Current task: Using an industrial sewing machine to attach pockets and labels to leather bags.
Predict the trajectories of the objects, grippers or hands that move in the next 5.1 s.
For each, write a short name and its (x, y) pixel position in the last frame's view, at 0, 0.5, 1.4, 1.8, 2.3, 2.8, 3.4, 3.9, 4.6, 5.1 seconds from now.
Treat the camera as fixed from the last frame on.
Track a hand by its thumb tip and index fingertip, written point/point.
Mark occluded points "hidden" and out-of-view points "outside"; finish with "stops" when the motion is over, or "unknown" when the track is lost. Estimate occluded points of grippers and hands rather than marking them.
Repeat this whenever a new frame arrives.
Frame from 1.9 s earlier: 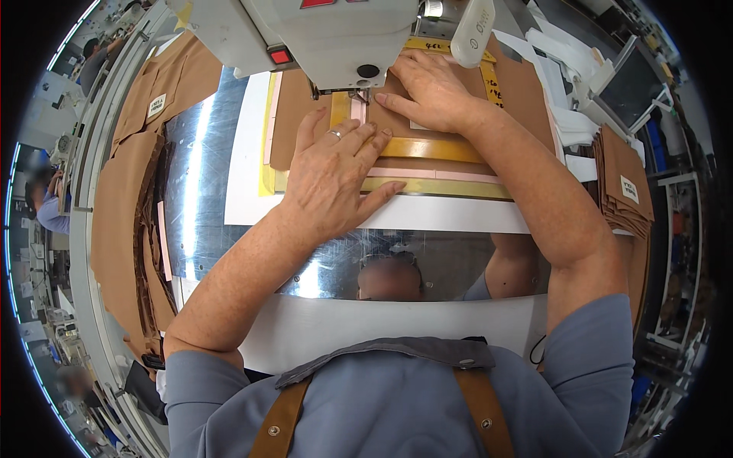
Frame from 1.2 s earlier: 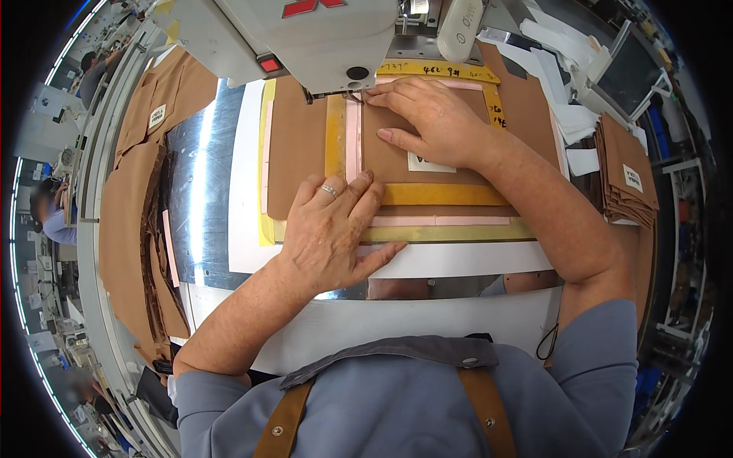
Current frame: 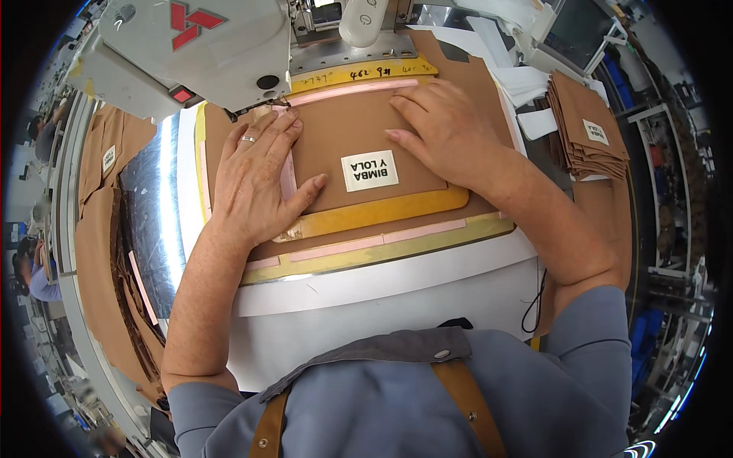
brown bag panel with labelled pocket: (362, 155) (364, 155) (359, 157) (350, 158) (326, 161) (294, 168) (259, 178) stops
left hand: (319, 177)/(296, 121) (319, 177)/(300, 122) (320, 175)/(302, 122) (310, 177)/(290, 126) (295, 180)/(275, 126) (297, 179)/(271, 116) (268, 180)/(232, 128) (287, 167)/(288, 124) (291, 157)/(294, 108) (291, 158)/(290, 112)
right hand: (388, 138)/(395, 106) (370, 153)/(380, 101) (359, 159)/(366, 102) (357, 157)/(360, 103) (353, 158)/(367, 103) (339, 163)/(350, 108) (310, 171)/(316, 119) (302, 177)/(305, 121) (316, 190)/(309, 150) (315, 191)/(308, 152)

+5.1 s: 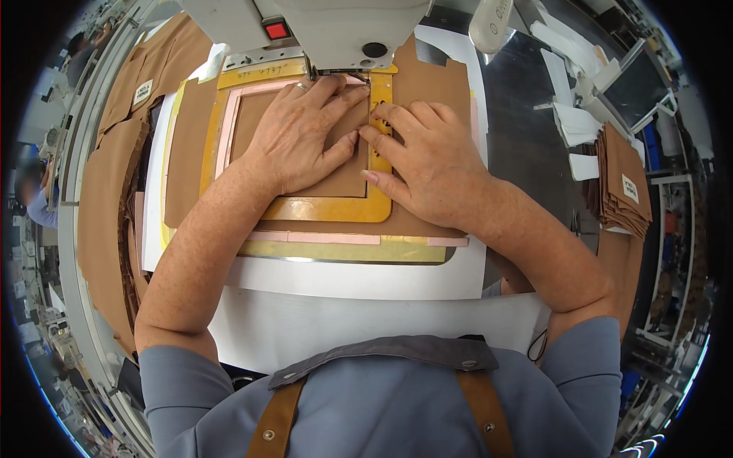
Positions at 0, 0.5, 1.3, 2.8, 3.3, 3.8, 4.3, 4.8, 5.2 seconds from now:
brown bag panel with labelled pocket: (309, 151) (303, 151) (296, 158) (302, 153) (304, 152) (305, 131) (308, 108) (309, 87) (308, 70)
left hand: (349, 135)/(359, 89) (354, 136)/(361, 85) (356, 131)/(364, 83) (346, 148)/(360, 104) (346, 146)/(362, 103) (348, 137)/(361, 91) (355, 126)/(362, 104) (349, 127)/(359, 101) (329, 109)/(344, 86)
right hand: (369, 176)/(371, 135) (375, 199)/(375, 176) (373, 212)/(369, 188) (373, 230)/(366, 189) unknown

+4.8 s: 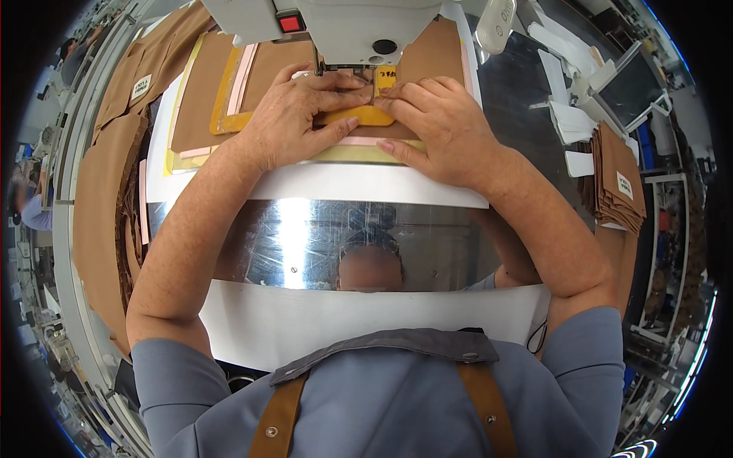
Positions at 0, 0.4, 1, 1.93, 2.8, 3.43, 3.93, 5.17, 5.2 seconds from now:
brown bag panel with labelled pocket: (315, 82) (314, 66) (319, 69) (416, 74) (534, 208) (610, 280) stops
white reinforcement strip: hidden hidden hidden hidden hidden (610, 198) (588, 175) (601, 185) (598, 171)
left hand: (353, 123)/(362, 98) (334, 106)/(348, 83) (316, 117)/(315, 78) (307, 121)/(297, 82) (438, 280)/(430, 274) (480, 324)/(495, 312) (363, 215)/(357, 200) (438, 200)/(435, 182) (446, 196)/(442, 172)
right hand: (383, 144)/(387, 109) (384, 118)/(391, 86) (390, 129)/(391, 88) (512, 118)/(531, 98) (613, 197)/(614, 173) (642, 292)/(648, 291) (570, 156)/(571, 157) (581, 157)/(580, 151) (571, 157)/(569, 150)

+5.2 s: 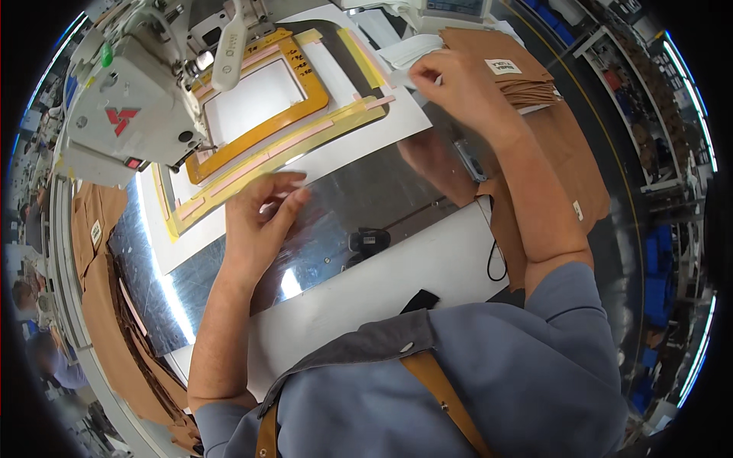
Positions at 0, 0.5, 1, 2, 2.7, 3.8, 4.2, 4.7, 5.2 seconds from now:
white reinforcement strip: (403, 78) (241, 174) (246, 158) (235, 159) (242, 154) hidden hidden hidden hidden
plain brown bag panel: (112, 332) (112, 332) (112, 332) (112, 332) (112, 332) (120, 374) (116, 368) (114, 365) (111, 350)
left hand: (304, 196)/(296, 179) (231, 190)/(222, 177) (281, 214)/(252, 172) (280, 199)/(235, 156) (278, 198)/(228, 162) (106, 285)/(104, 286) (106, 290)/(103, 290) (108, 288)/(104, 286) (116, 304)/(118, 300)
right hand: (415, 81)/(413, 76) (312, 185)/(295, 149) (306, 192)/(297, 131) (298, 190)/(298, 122) (298, 180)/(305, 116) (366, 135)/(365, 109) (364, 137)/(363, 114) (361, 146)/(358, 122) (313, 195)/(305, 184)

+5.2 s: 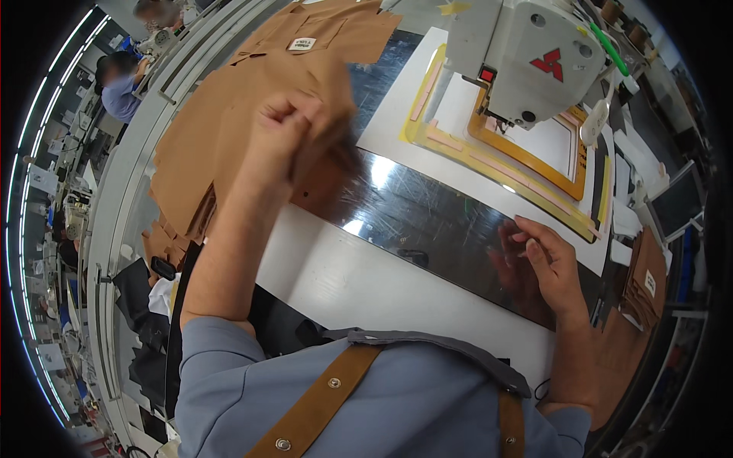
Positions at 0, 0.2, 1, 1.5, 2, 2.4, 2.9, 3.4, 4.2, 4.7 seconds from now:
plain brown bag panel: (252, 132) (407, 206) (511, 270) (504, 267) (497, 270) (498, 256) (495, 226) (508, 162) (546, 152) (547, 152)
left hand: (311, 113)/(316, 112) (450, 313)/(461, 295) (440, 215)/(415, 155) (435, 167)/(425, 133) (459, 188)/(449, 136) (429, 133)/(420, 133) (434, 105)/(423, 99) (437, 69)/(428, 61) (417, 104)/(425, 94) (424, 126)/(432, 121)
right hand: (530, 240)/(522, 225) (556, 205)/(511, 203) (571, 245)/(575, 228) (562, 211)/(571, 224) (565, 211)/(566, 221) (567, 200)/(569, 207) (574, 173)/(576, 182) (572, 116)/(577, 122) (573, 215)/(584, 197) (587, 216)/(599, 202)

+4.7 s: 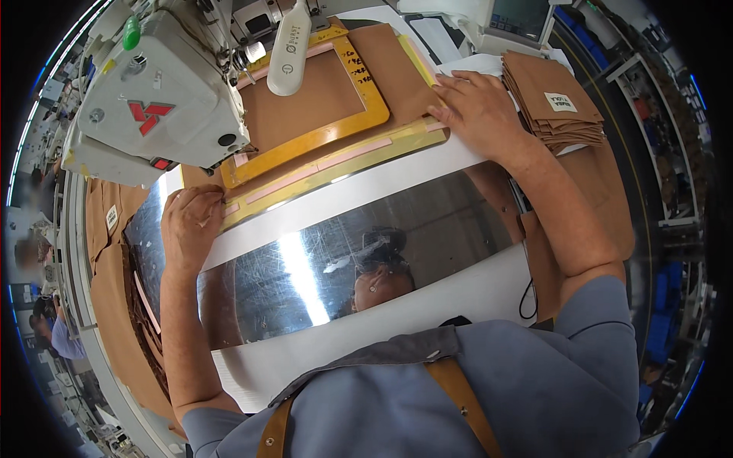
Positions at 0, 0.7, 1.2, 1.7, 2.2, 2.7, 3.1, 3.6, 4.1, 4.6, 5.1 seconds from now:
plain brown bag panel: (315, 114) (319, 119) (298, 120) (293, 126) (293, 125) (294, 125) (309, 119) (291, 128) stops
left hand: (214, 204)/(214, 195) (221, 210)/(218, 195) (228, 226)/(212, 201) (203, 219)/(206, 207) (204, 223)/(204, 210) (204, 223)/(198, 204) (221, 233)/(211, 198) (233, 238)/(218, 203) (231, 238)/(218, 207) (229, 236)/(217, 209) (227, 233)/(215, 210)
right hand: (429, 114)/(434, 85) (435, 97)/(448, 103) (437, 97)/(441, 82) (447, 94)/(447, 87) (449, 94)/(447, 87) (452, 108)/(451, 95) (443, 157)/(434, 122) (444, 154)/(434, 112) (447, 151)/(440, 116) stops

